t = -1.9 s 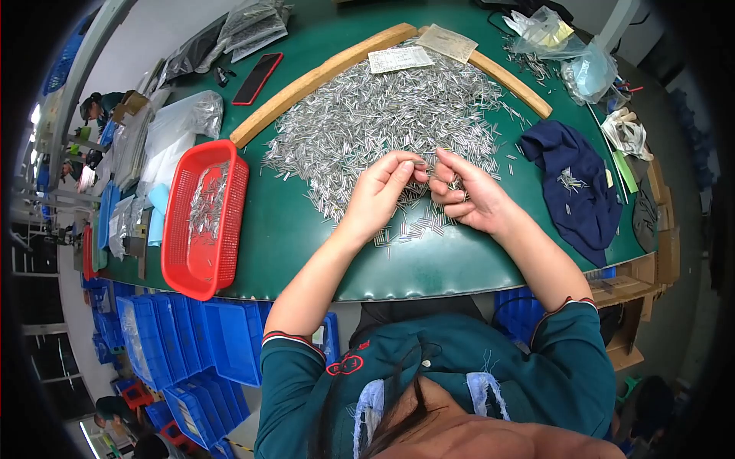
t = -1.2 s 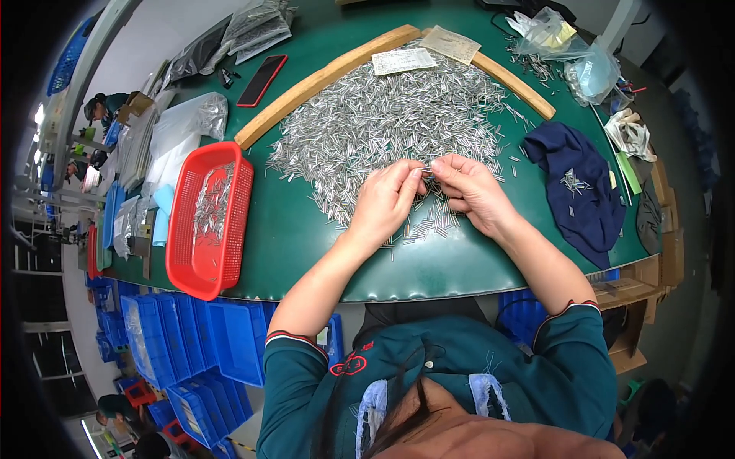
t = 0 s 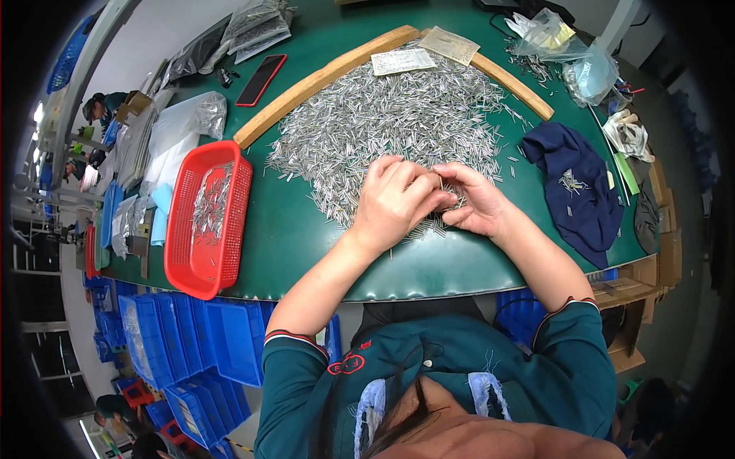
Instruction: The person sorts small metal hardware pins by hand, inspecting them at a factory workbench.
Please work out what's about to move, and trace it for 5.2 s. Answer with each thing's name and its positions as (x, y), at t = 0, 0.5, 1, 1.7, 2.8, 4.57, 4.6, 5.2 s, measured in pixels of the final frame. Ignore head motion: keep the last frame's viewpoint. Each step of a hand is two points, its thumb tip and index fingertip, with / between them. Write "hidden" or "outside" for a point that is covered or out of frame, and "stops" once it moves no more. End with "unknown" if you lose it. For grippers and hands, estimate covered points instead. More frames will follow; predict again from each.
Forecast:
bunch of small metal pins: (451, 192) (461, 182) (435, 171) (422, 169) (423, 167) (435, 177) (435, 177) (448, 177)
left hand: (440, 196)/(435, 182) (407, 201)/(387, 157) (405, 169)/(406, 161) (422, 173)/(425, 161) (421, 174)/(425, 156) (433, 186)/(428, 165) (432, 186)/(428, 165) (431, 180)/(434, 159)
right hand: (439, 156)/(432, 177) (463, 134)/(469, 161) (436, 161)/(430, 172) (430, 167)/(424, 170) (430, 175)/(425, 168) (437, 160)/(430, 174) (437, 160)/(431, 175) (445, 152)/(434, 173)

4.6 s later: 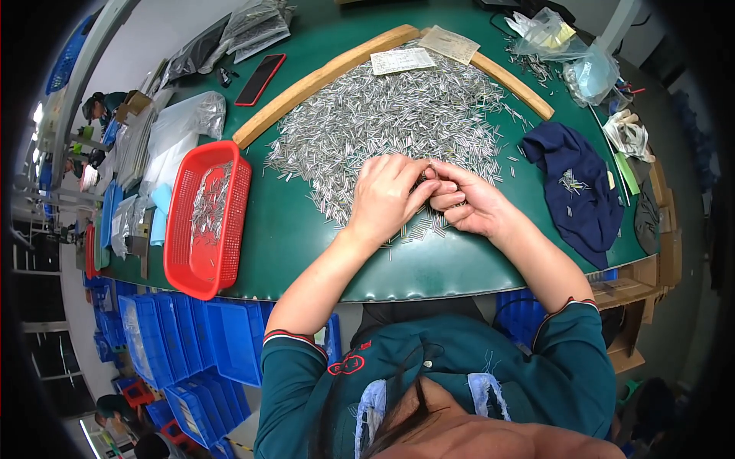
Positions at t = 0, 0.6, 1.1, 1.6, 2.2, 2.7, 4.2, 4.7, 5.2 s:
bunch of small metal pins: (434, 177) (447, 177) (441, 176) (461, 178) (465, 180) (464, 180) (420, 168) stops
left hand: (431, 186)/(427, 165) (431, 180)/(433, 158) (416, 166)/(430, 155) (380, 158)/(361, 129) (376, 202)/(367, 167) (395, 174)/(392, 162) (417, 173)/(422, 158) stops
right hand: (437, 159)/(430, 174) (444, 152)/(433, 173) (441, 157)/(425, 172) (455, 156)/(443, 170) (460, 137)/(455, 166) (454, 143)/(446, 166) (436, 173)/(437, 165) stops

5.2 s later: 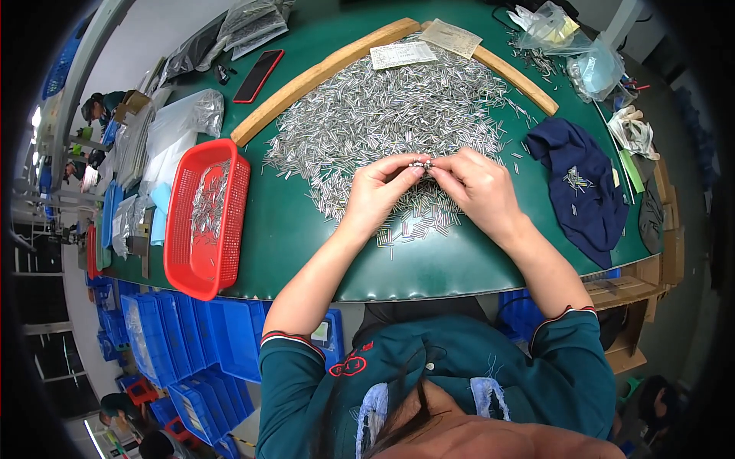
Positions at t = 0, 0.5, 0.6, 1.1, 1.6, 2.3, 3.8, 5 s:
bunch of small metal pins: (420, 165) (419, 166) (419, 166) (423, 164) (429, 165) (435, 173) (453, 186) (460, 178)
left hand: (419, 170)/(424, 158) (418, 170)/(425, 158) (417, 171)/(424, 159) (418, 170)/(422, 155) (427, 174)/(429, 157) (421, 168)/(423, 163) (420, 166)/(434, 168) (406, 173)/(396, 128)
right hand: (437, 172)/(439, 163) (437, 173)/(437, 164) (436, 173)/(438, 164) (430, 176)/(434, 164) (429, 161)/(428, 167) (436, 157)/(430, 178) (442, 166)/(436, 186) (450, 153)/(445, 171)

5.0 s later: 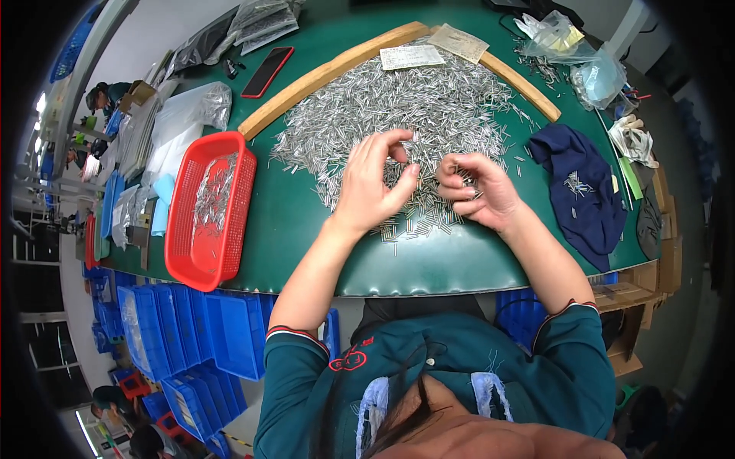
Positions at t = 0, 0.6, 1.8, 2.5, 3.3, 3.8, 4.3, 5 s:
bunch of small metal pins: (465, 178) (471, 174) (430, 166) (430, 167) (441, 162) (446, 169) (449, 175) (440, 169)
left hand: (413, 172)/(405, 127) (412, 172)/(411, 163) (430, 172)/(440, 152) (429, 174)/(435, 150) (433, 176)/(436, 150) (419, 162)/(422, 137) (419, 162)/(421, 134) (425, 175)/(423, 132)
right hand: (456, 154)/(451, 171) (459, 138)/(449, 157) (441, 165)/(434, 165) (436, 171)/(431, 165) (449, 153)/(442, 167) (450, 155)/(444, 170) (448, 155)/(440, 177) (439, 160)/(433, 169)

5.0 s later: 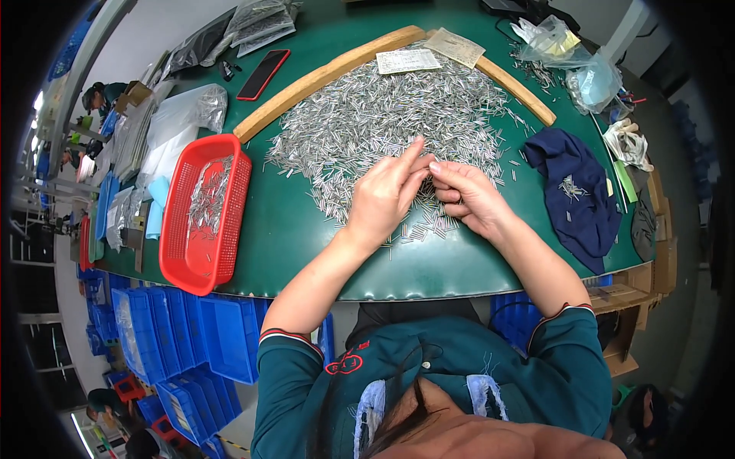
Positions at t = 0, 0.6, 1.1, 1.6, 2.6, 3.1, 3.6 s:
bunch of small metal pins: (436, 173) (471, 174) (279, 130) hidden hidden hidden hidden
left hand: (421, 179)/(420, 136) (403, 181)/(406, 166) (432, 159)/(429, 134) (443, 191)/(428, 148) (416, 167)/(419, 153) (417, 170)/(422, 154) (414, 172)/(408, 131)
right hand: (435, 165)/(429, 173) (468, 138)/(464, 150) (260, 100)/(244, 121) (235, 92)/(231, 113) (428, 165)/(419, 163) (429, 174)/(428, 165) unknown

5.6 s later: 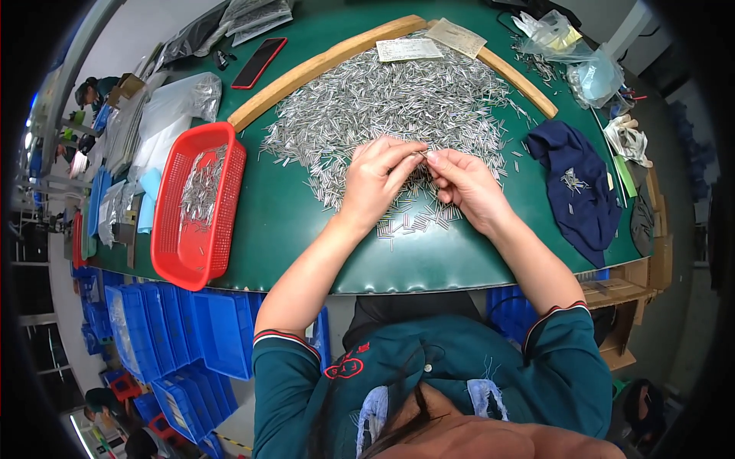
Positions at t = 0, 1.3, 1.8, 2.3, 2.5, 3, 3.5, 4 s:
bunch of small metal pins: (423, 154) (423, 154) (428, 157) (446, 147) (445, 147) (424, 147) (424, 154) (427, 159)
left hand: (414, 160)/(420, 149) (418, 160)/(427, 140) (424, 168)/(435, 137) (419, 182)/(404, 135) (412, 178)/(409, 158) (412, 157)/(416, 147) (416, 159)/(422, 147) (426, 166)/(428, 152)
right hand: (433, 155)/(424, 165) (436, 156)/(424, 155) (433, 155)/(430, 156) (450, 140)/(444, 150) (448, 140)/(442, 149) (446, 143)/(430, 150) (432, 158)/(426, 155) (427, 163)/(426, 162)

